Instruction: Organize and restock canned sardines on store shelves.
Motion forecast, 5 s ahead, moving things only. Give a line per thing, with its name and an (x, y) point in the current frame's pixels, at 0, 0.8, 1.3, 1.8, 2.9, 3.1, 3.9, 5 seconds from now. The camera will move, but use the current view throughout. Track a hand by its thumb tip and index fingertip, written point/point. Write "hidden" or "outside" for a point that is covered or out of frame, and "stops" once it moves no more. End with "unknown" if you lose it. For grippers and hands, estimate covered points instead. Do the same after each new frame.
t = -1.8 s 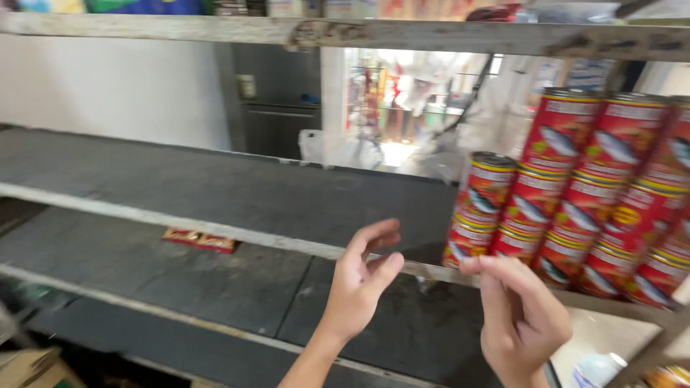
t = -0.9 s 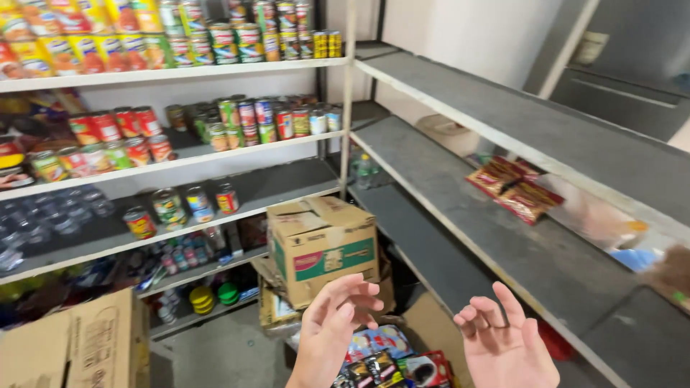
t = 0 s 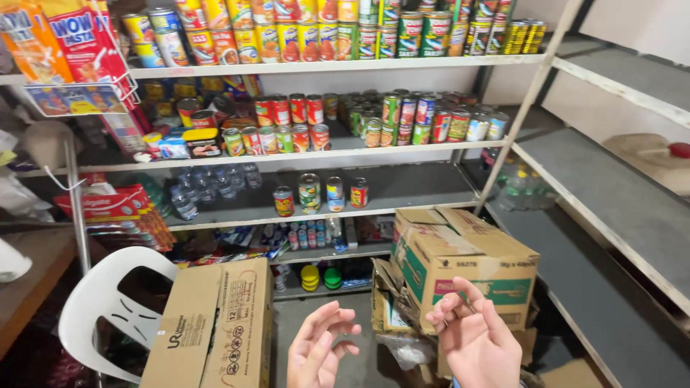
green Young's Town sardine can: (369, 11) (369, 11) (369, 11) (369, 11) (379, 21) (380, 20) outside (424, 73)
green Young's Town sardine can: (390, 11) (390, 11) (390, 11) (390, 11) (396, 18) (397, 19) (409, 4) (451, 65)
left hand: (325, 336)/(333, 305) (361, 169)/(365, 154) (363, 91)/(366, 78) (363, 30)/(366, 16) (384, 13)/(377, 4) (385, 14)/(377, 2) outside (415, 46)/(433, 48)
right hand: (491, 301)/(458, 282) (452, 152)/(427, 146) (453, 68)/(427, 65) (431, 14)/(407, 13) (389, 25)/outside (390, 25)/outside (400, 8)/outside (469, 48)/(452, 49)

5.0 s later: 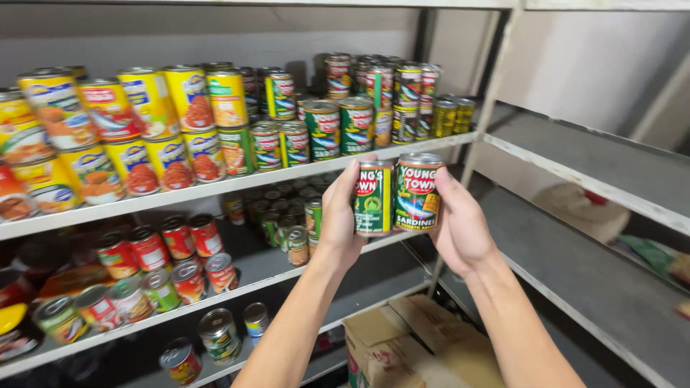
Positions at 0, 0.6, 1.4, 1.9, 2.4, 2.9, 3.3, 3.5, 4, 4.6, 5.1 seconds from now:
green Young's Town sardine can: (372, 198) (510, 321) hidden hidden hidden hidden hidden hidden hidden hidden hidden
green Young's Town sardine can: (417, 193) (588, 363) hidden hidden hidden hidden hidden hidden hidden hidden hidden
left hand: (352, 163)/(377, 158) (506, 294)/(536, 293) unknown
right hand: (443, 168)/(410, 163) (668, 367)/(588, 323) unknown

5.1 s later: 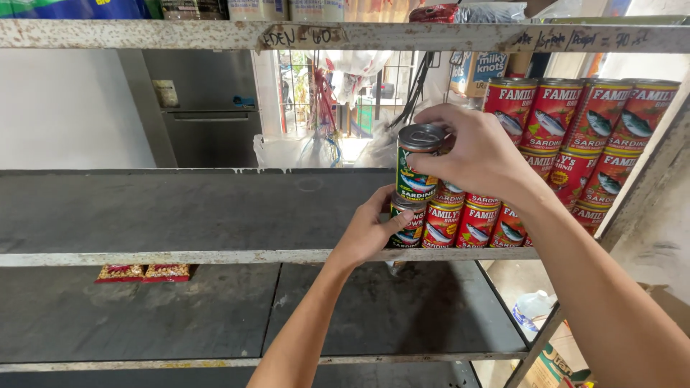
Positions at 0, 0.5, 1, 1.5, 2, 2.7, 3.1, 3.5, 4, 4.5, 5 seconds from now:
left hand: (411, 212)/(403, 187) (407, 210)/(398, 186) (407, 209)/(401, 186) (414, 210)/(403, 189) (417, 222)/(403, 193) (424, 214)/(406, 193) stops
right hand: (415, 162)/(419, 122) (417, 164)/(416, 125) (417, 165)/(412, 131) (413, 169)/(413, 137) (414, 166)/(414, 141) (423, 166)/(417, 141) (421, 165)/(417, 141) (421, 168)/(417, 141) (420, 164)/(414, 142) (419, 168)/(415, 143) (434, 154)/(427, 130)

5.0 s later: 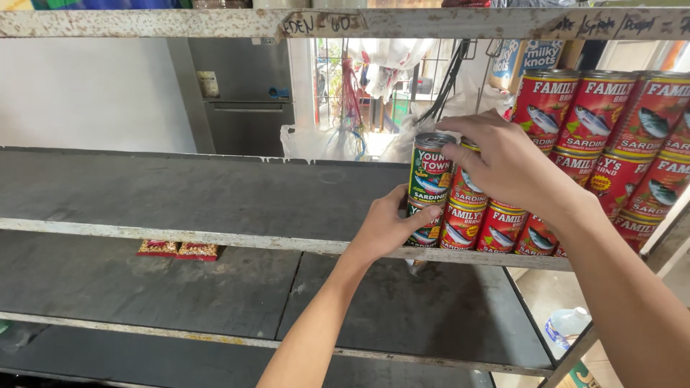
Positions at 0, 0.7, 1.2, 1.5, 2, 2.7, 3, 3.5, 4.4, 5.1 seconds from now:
green Young's Town sardine can: (431, 168) (427, 167) (417, 166) (413, 167) (421, 166) (422, 167) (422, 167) (432, 166) hidden hidden
left hand: (437, 210)/(421, 190) (437, 210)/(413, 172) (439, 195)/(409, 155) (436, 195)/(406, 157) (440, 198)/(408, 156) (438, 200)/(408, 156) (438, 200)/(407, 156) (455, 201)/(396, 151) outside unknown
right hand: (447, 151)/(442, 125) (525, 188)/(516, 175) (516, 227)/(507, 218) (507, 230)/(497, 221) (481, 212)/(474, 199) (444, 177)/(443, 137) (443, 177)/(442, 139) (443, 176)/(449, 129) outside outside

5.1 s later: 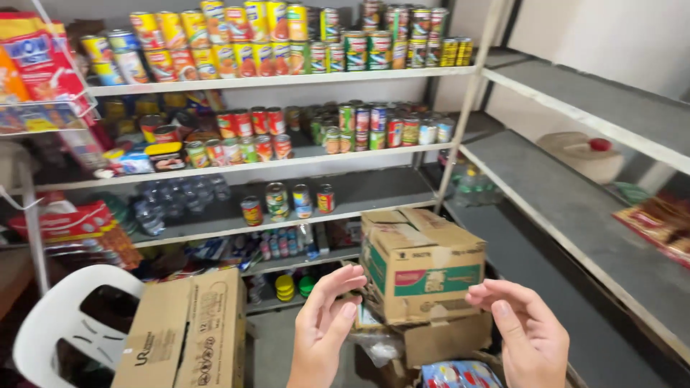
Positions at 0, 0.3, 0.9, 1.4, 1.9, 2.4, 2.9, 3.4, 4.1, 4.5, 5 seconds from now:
green Young's Town sardine can: (318, 57) (318, 57) (318, 57) (318, 57) (311, 59) (318, 64) (318, 59) (323, 48) (356, 97) (367, 106) (403, 125)
green Young's Town sardine can: (335, 57) (335, 57) (335, 57) (335, 57) (329, 63) (332, 63) (337, 62) (355, 54) (384, 96) (396, 109) (430, 129)
left hand: (352, 306)/(350, 270) (326, 253)/(321, 227) (332, 156)/(321, 136) (321, 89)/(313, 74) (321, 68)/(315, 43) (322, 69)/(318, 58) (326, 62)/(319, 53) (321, 33)/(308, 35) (342, 73)/(356, 76) (356, 79)/(372, 82) (394, 95)/(423, 96)
right hand: (499, 303)/(490, 283) (449, 239)/(442, 226) (400, 141)/(395, 134) (353, 87)/(352, 83) (327, 68)/(337, 47) (328, 65)/(338, 55) (335, 69)/(346, 61) (350, 51)/(359, 39) (393, 73)/(389, 79) (420, 84)/(403, 88) (459, 104)/(446, 108)

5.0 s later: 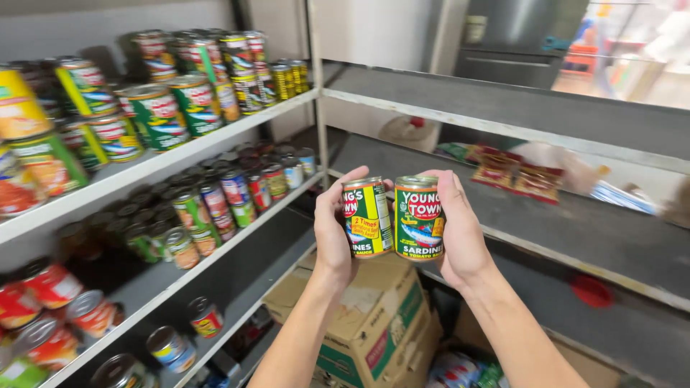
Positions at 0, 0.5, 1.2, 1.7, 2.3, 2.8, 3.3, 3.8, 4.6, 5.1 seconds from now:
green Young's Town sardine can: (365, 218) (575, 265) outside outside outside outside outside outside outside outside
green Young's Town sardine can: (419, 218) (686, 297) outside outside outside outside outside outside outside outside
left hand: (336, 181)/(369, 168) (551, 221)/(565, 208) outside outside outside outside outside outside outside outside
right hand: (450, 176)/(421, 180) outside/(670, 241) outside outside outside outside outside outside outside outside

